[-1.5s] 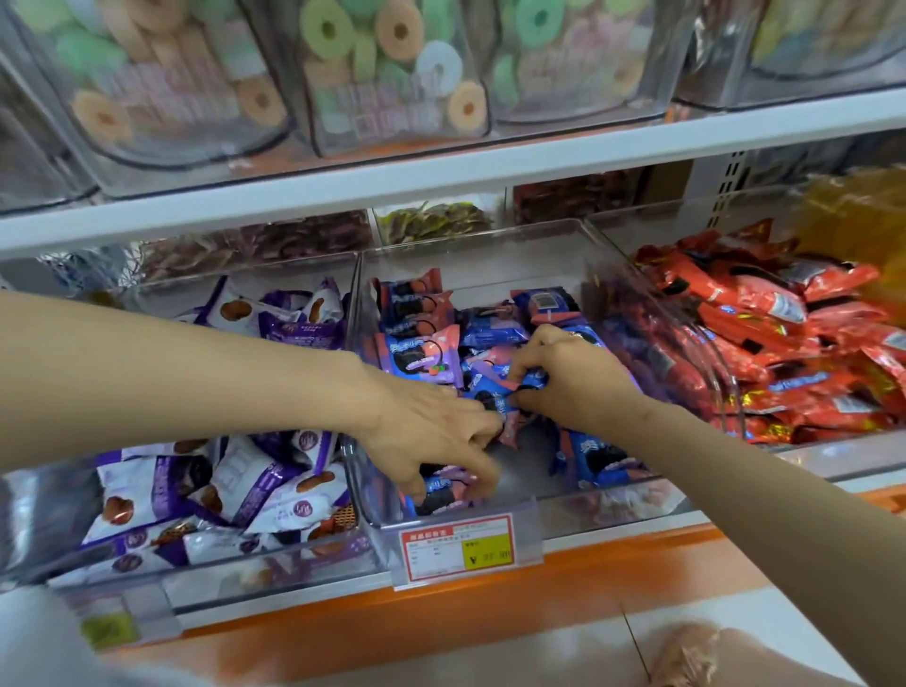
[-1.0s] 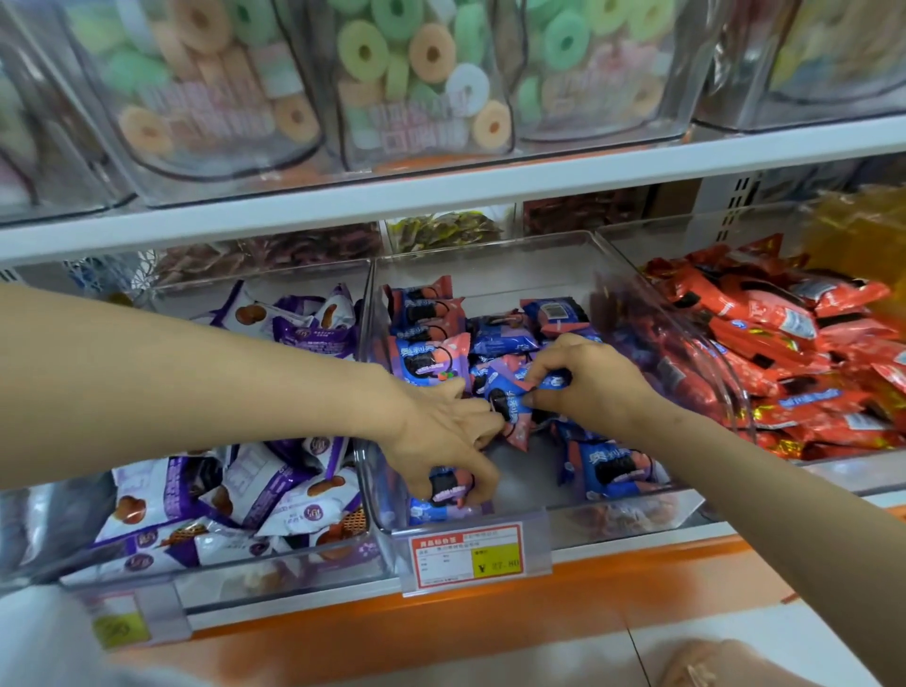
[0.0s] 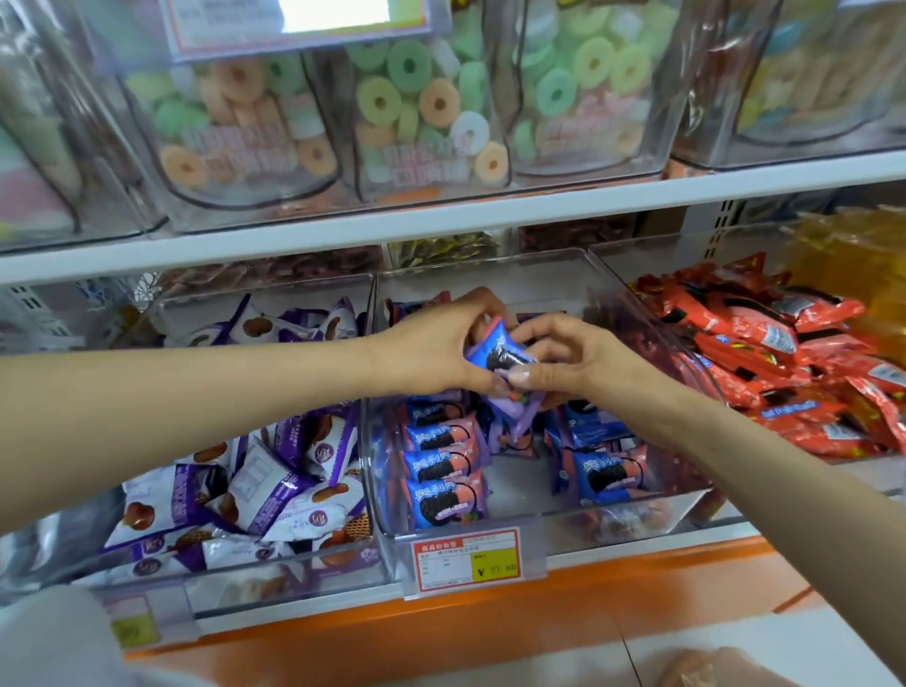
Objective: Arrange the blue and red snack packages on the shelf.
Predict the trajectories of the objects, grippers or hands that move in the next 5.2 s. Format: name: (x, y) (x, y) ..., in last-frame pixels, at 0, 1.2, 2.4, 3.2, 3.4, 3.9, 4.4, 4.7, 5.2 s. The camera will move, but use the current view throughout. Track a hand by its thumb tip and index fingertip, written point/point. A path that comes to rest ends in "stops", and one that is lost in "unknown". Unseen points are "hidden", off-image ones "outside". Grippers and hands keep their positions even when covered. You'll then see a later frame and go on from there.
blue and pink cookie packet: (504, 368) (498, 395) (524, 405) (520, 421) (516, 418) (507, 419) (511, 406) stops
blue and pink cookie packet: hidden hidden (586, 331) (622, 324) (621, 325) (627, 325) (578, 345) (510, 403) (496, 433)
left hand: (512, 394)/(510, 328) (461, 395)/(482, 376) (506, 384)/(505, 363) (522, 451)/(542, 422) (508, 441)/(533, 413) (500, 418)/(533, 420) (471, 382)/(484, 352) (466, 436)/(477, 393) (465, 471)/(501, 422)
right hand: (505, 379)/(506, 352) (506, 404)/(509, 362) (575, 328)/(594, 289) (589, 317)/(606, 293) (587, 320)/(602, 291) (587, 325)/(600, 296) (561, 365)/(570, 315) (531, 407)/(510, 375) (521, 423)/(510, 391)

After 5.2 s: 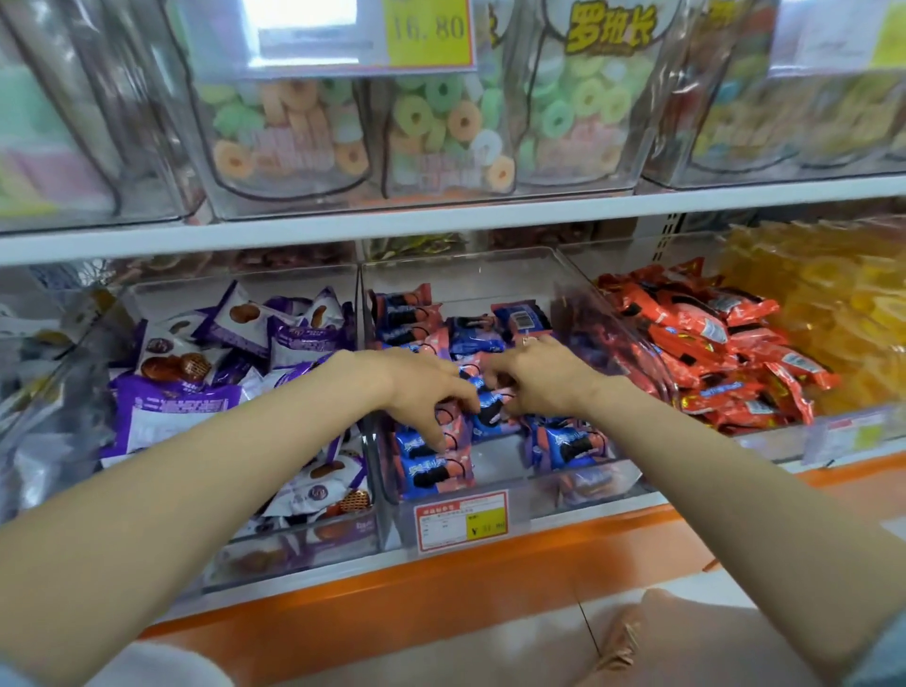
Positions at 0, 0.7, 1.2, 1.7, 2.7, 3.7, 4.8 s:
blue and pink cookie packet: (477, 337) (485, 333) (517, 384) (505, 427) (498, 432) (504, 425) (504, 425)
blue and pink cookie packet: hidden hidden hidden (551, 356) (547, 361) (524, 360) (511, 452)
left hand: (451, 449)/(480, 405) (487, 346)/(483, 300) (499, 408)/(490, 352) (478, 443)/(484, 408) (492, 451)/(519, 426) (528, 382)/(528, 355) (508, 446)/(504, 412)
right hand: (498, 406)/(487, 377) (534, 356)/(524, 340) (521, 393)/(517, 366) (516, 432)/(498, 407) (570, 396)/(549, 361) (538, 372)/(535, 338) (539, 358)/(525, 323)

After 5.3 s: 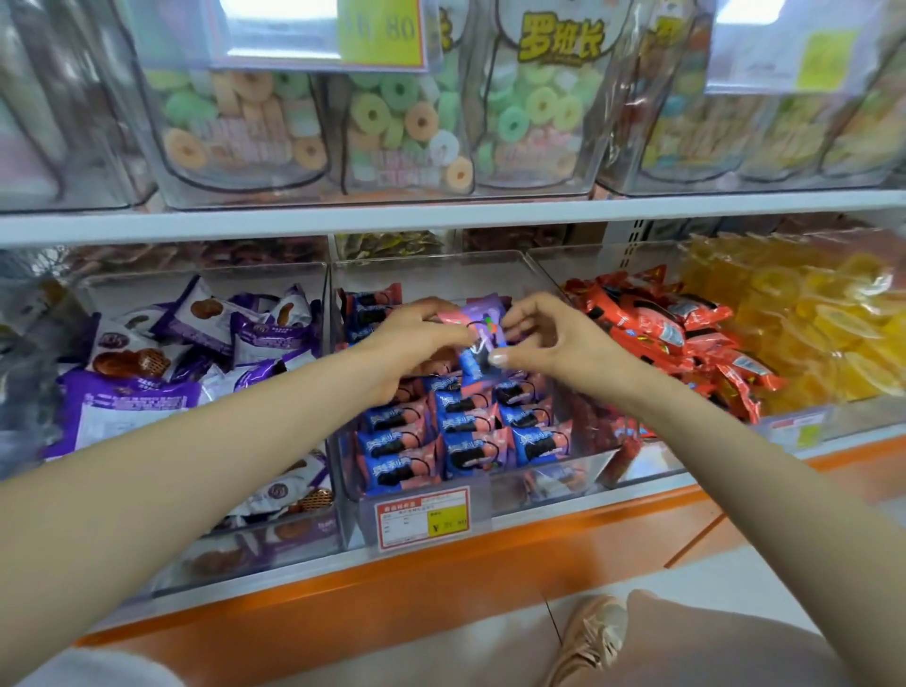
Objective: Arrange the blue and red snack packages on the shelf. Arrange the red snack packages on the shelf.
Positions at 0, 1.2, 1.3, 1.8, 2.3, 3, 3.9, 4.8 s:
blue and pink cookie packet: (478, 340) (494, 459) (492, 455) (480, 459) stops
blue and pink cookie packet: (496, 318) (496, 318) (496, 318) (487, 313) (523, 304) (618, 324) (614, 324) (606, 322)
left hand: (479, 336)/(473, 320) (492, 467)/(504, 455) (491, 464)/(505, 454) (384, 330)/(382, 322) (416, 352)/(419, 341) (447, 377)/(450, 357) (453, 385)/(452, 342) (458, 399)/(454, 383)
right hand: (481, 364)/(501, 324) (544, 344)/(531, 340) (543, 343)/(529, 338) (500, 357)/(466, 326) (518, 323)/(521, 288) (606, 335)/(621, 305) (601, 329)/(615, 301) (593, 329)/(606, 307)

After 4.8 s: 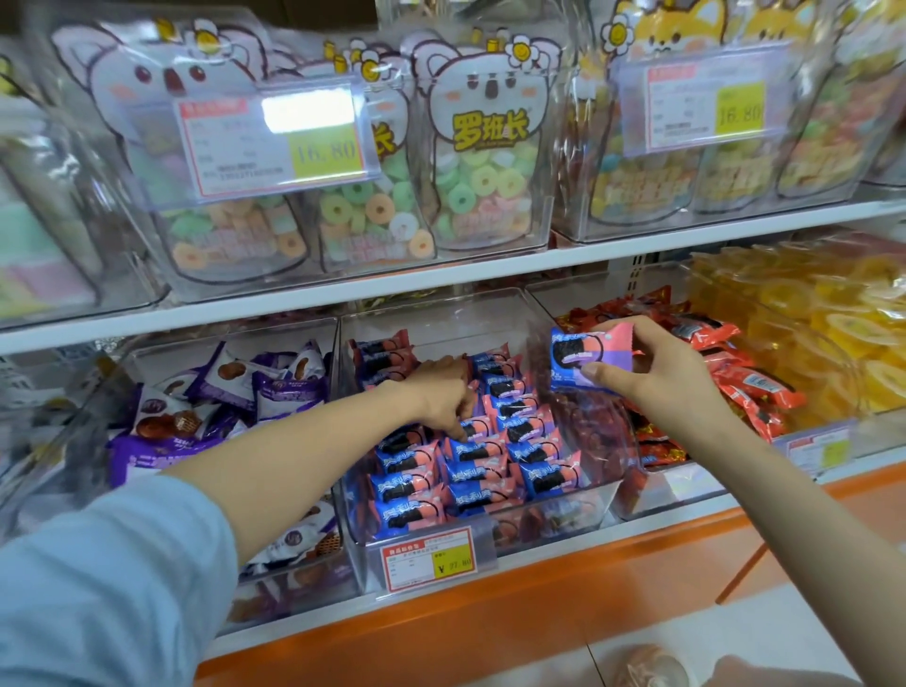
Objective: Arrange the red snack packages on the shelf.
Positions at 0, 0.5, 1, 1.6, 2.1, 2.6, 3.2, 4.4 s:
blue and pink cookie packet: (481, 494) (481, 494) (481, 494) (481, 494) (481, 494) (486, 484) (494, 481) (448, 480)
blue and pink cookie packet: (590, 356) (590, 353) (590, 356) (590, 353) (587, 355) (561, 369) (538, 393) (491, 501)
blue and pink cookie packet: (390, 407) (390, 407) (390, 407) (390, 407) (390, 407) (390, 407) (390, 407) (434, 402)
left hand: (468, 437)/(464, 421) (466, 436)/(448, 414) (467, 450)/(453, 428) (477, 448)/(459, 430) (470, 462)/(444, 439) (477, 504)/(476, 465) (469, 494)/(470, 483) (423, 409)/(400, 403)
right hand: (581, 362)/(593, 339) (579, 363)/(593, 345) (580, 360)/(588, 343) (579, 362)/(588, 343) (577, 362)/(585, 337) (558, 385)/(563, 351) (546, 406)/(552, 372) (507, 458)/(500, 447)

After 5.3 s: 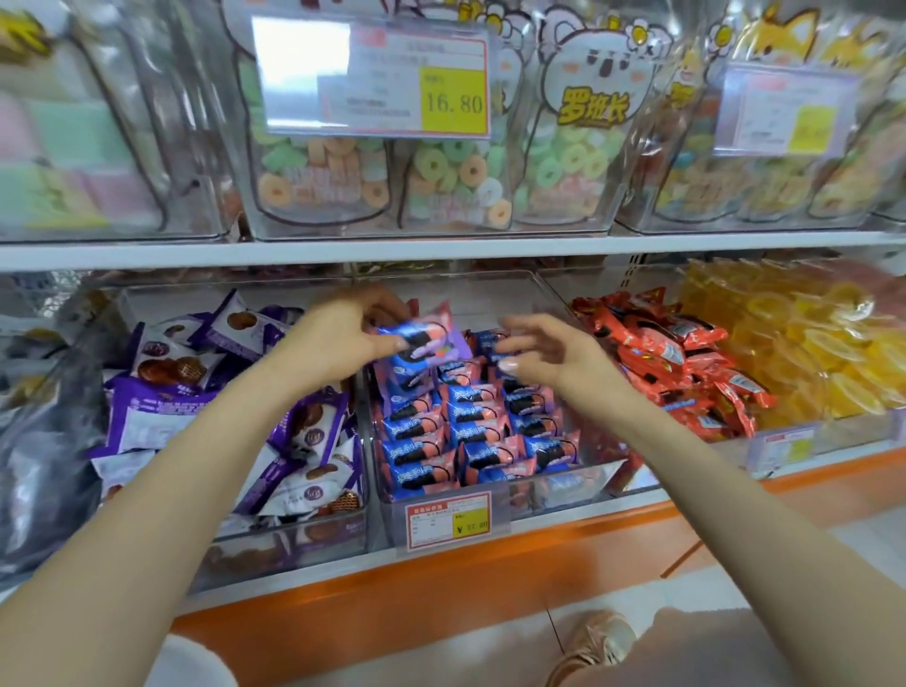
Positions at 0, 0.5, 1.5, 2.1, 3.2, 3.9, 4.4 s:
blue and pink cookie packet: (422, 337) (410, 389) (400, 384) (416, 392) stops
left hand: (408, 342)/(411, 324) (334, 324)/(335, 313) (344, 326)/(346, 325) (431, 369)/(437, 367) (544, 446)/(531, 397) (565, 481)/(540, 445) (549, 458)/(539, 426)
right hand: (499, 368)/(497, 327) (426, 404)/(432, 381) (418, 388)/(440, 350) (608, 367)/(596, 347) (613, 374)/(600, 372) (612, 371)/(599, 371) (608, 369)/(596, 370)

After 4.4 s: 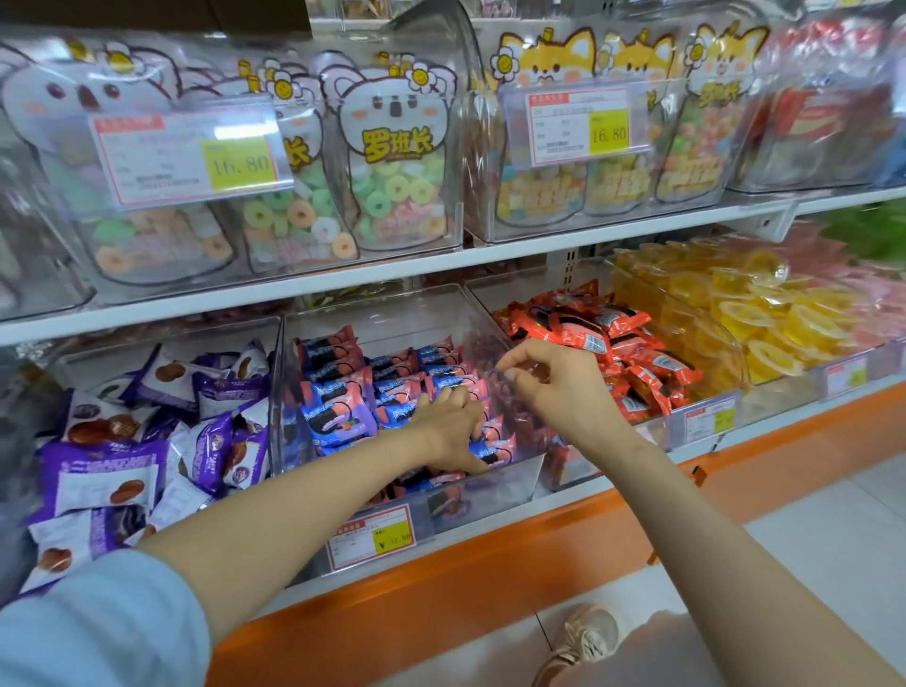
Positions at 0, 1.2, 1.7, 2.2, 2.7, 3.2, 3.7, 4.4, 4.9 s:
blue and pink cookie packet: (337, 416) (362, 370) (484, 429) (492, 450) (489, 444) (483, 451) (495, 453) stops
left hand: (486, 462)/(473, 432) (349, 391)/(339, 336) (479, 443)/(468, 422) (485, 465)/(505, 447) (501, 458)/(511, 448) (488, 461)/(505, 439) (458, 392)/(461, 373) (551, 408)/(539, 375) (548, 410)/(539, 382)
right hand: (512, 370)/(498, 372) (378, 381)/(377, 349) (503, 413)/(493, 390) (522, 369)/(514, 370) (514, 370)/(506, 372) (515, 374)/(505, 375) (513, 359)/(501, 357) (594, 384)/(583, 368) (534, 405)/(525, 339)

